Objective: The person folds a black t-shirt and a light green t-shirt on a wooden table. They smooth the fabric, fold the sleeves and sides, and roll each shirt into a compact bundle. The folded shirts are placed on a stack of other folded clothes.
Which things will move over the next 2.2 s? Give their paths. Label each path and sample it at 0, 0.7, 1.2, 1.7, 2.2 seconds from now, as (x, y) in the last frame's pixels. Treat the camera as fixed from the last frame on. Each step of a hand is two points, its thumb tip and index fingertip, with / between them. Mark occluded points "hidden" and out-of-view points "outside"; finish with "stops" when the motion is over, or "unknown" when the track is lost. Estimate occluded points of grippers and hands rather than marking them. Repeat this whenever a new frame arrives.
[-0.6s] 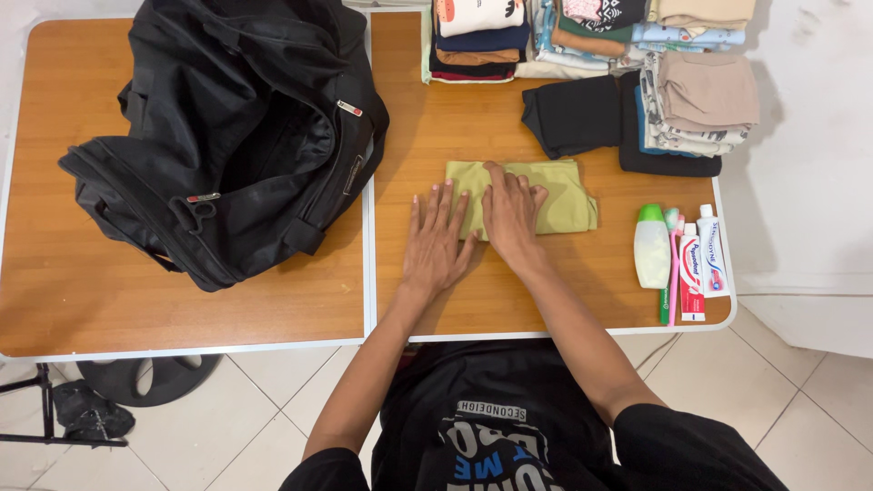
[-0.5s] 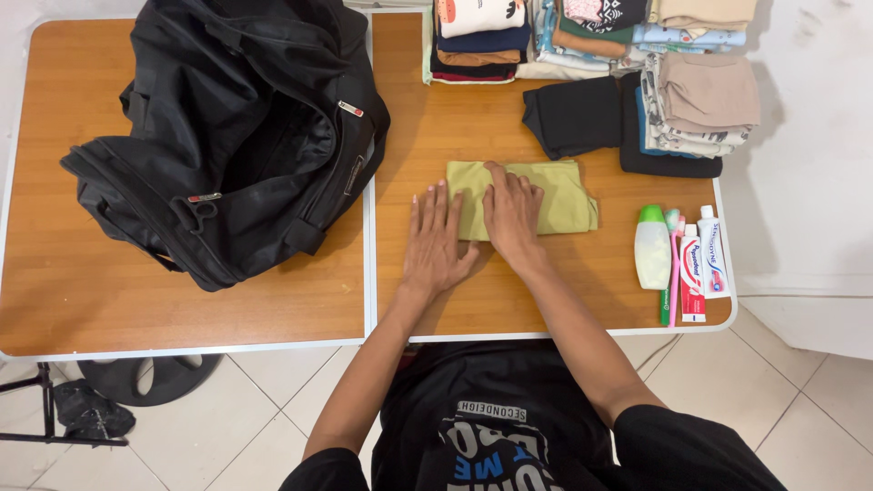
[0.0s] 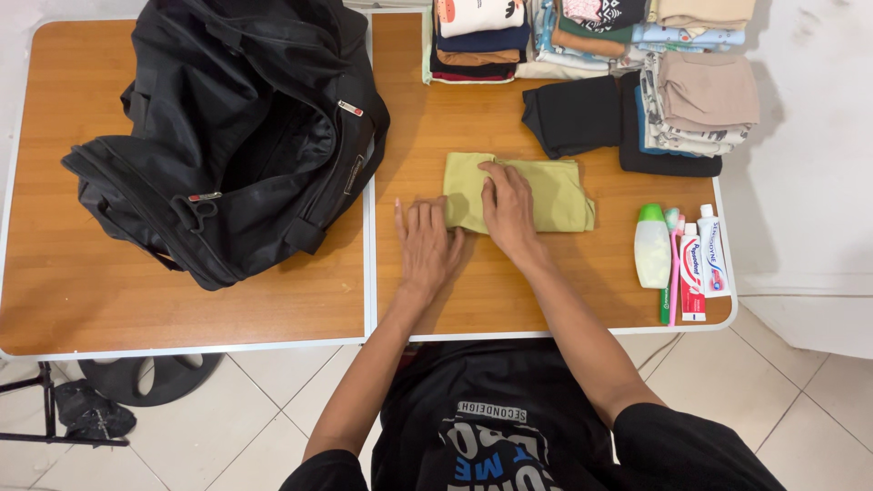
left hand: (461, 231)/(443, 198) (457, 235)/(450, 206) (447, 200)/(437, 182) (457, 192)/(456, 157) (457, 193)/(444, 156)
right hand: (488, 180)/(482, 165) (481, 198)/(481, 182) (473, 205)/(484, 173) (465, 212)/(481, 170) (465, 211)/(482, 168)

